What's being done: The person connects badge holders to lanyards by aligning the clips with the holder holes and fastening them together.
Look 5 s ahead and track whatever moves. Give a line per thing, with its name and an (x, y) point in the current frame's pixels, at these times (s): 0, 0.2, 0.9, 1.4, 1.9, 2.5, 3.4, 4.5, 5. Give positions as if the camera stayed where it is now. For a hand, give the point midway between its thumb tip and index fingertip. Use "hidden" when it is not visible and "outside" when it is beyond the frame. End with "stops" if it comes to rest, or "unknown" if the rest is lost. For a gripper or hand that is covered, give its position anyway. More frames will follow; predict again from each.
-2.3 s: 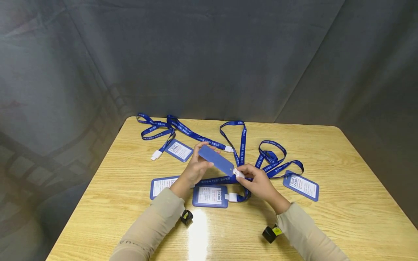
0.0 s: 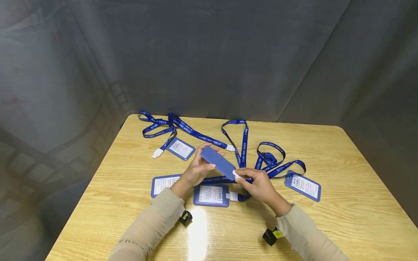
left hand: (213, 156) (214, 156) (215, 162) (214, 166) (214, 167) (213, 167) (210, 167) stops
right hand: (238, 179) (238, 178) (237, 180) (241, 177) (240, 174) (236, 169) (232, 169) (240, 168) (249, 169)

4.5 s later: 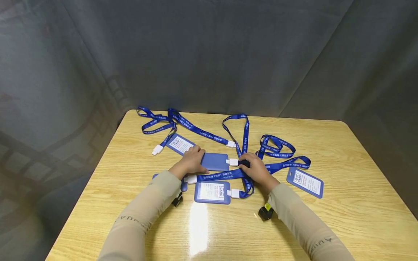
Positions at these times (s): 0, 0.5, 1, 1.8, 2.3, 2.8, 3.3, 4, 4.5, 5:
blue badge holder: (305, 182) (305, 182) (305, 182) (305, 182) (305, 182) (305, 182) (304, 181) (304, 182) (304, 184) (303, 191)
left hand: (209, 163) (209, 162) (203, 157) (183, 151) (173, 151) (167, 152) (164, 153) (164, 158) (166, 160) (172, 162)
right hand: (242, 164) (251, 165) (261, 165) (280, 170) (286, 172) (292, 173) (298, 177) (299, 177) (300, 179) (300, 183)

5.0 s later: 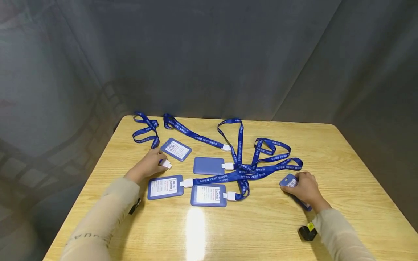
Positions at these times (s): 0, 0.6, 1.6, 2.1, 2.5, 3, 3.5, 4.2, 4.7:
blue badge holder: (295, 191) (293, 189) (282, 183) (273, 180) (269, 177) (264, 178) (262, 177) (257, 178) (255, 179)
blue lanyard with white clip: (148, 133) (146, 135) (149, 136) (148, 137) (151, 139) (153, 142) (155, 144) (156, 148) (157, 150)
left hand: (168, 166) (169, 164) (175, 154) (180, 155) (186, 156) (192, 159) (196, 163) (201, 167) (203, 170)
right hand: (293, 185) (290, 181) (279, 176) (270, 176) (265, 175) (261, 175) (257, 175) (253, 177) (250, 178)

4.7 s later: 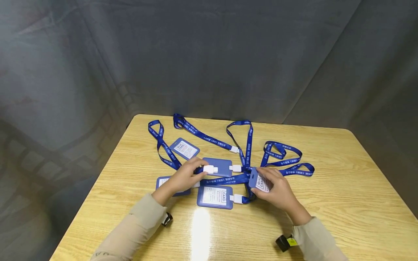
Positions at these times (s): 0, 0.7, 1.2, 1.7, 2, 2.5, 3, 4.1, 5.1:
blue badge holder: (263, 183) (260, 184) (259, 185) (255, 187) (252, 187) (250, 189) (247, 189) (244, 192) (243, 192)
blue lanyard with white clip: (166, 149) (167, 152) (168, 152) (168, 153) (169, 153) (169, 153) (170, 154) stops
left hand: (210, 171) (213, 175) (216, 176) (217, 178) (217, 178) (219, 180) (220, 181) (222, 185) (223, 188)
right hand: (258, 181) (255, 183) (253, 184) (249, 186) (247, 187) (244, 188) (241, 189) (237, 192) (236, 194)

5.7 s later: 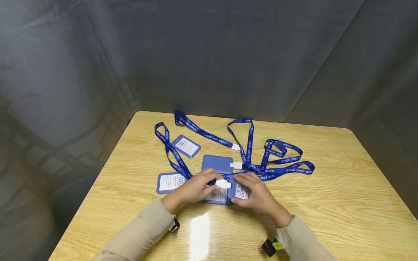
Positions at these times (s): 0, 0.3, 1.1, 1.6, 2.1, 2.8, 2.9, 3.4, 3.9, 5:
blue badge holder: (242, 190) (241, 190) (240, 188) (240, 188) (241, 188) (240, 189) (240, 189) (242, 193) (248, 194) (264, 202)
blue lanyard with white clip: (174, 154) (174, 154) (174, 156) (174, 157) (174, 156) (174, 156) (174, 156) (174, 159) (174, 159) (180, 180)
left hand: (223, 185) (224, 185) (223, 182) (223, 183) (225, 183) (224, 183) (224, 183) (225, 190) (220, 190) (197, 193)

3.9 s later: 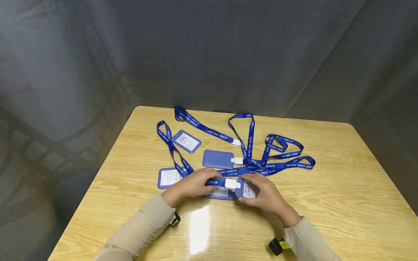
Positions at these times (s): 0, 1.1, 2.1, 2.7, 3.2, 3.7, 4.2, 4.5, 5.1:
blue badge holder: (250, 189) (265, 197) (275, 205) (280, 207) (282, 207) (285, 206) stops
blue lanyard with white clip: (175, 154) (180, 175) (187, 192) (188, 195) stops
left hand: (221, 185) (198, 188) (194, 201) (195, 198) (193, 192) (191, 172) (191, 164) (192, 162) (193, 156)
right hand: (243, 191) (259, 199) (269, 206) (274, 208) (275, 207) (267, 186) (261, 176) (260, 173) (255, 168)

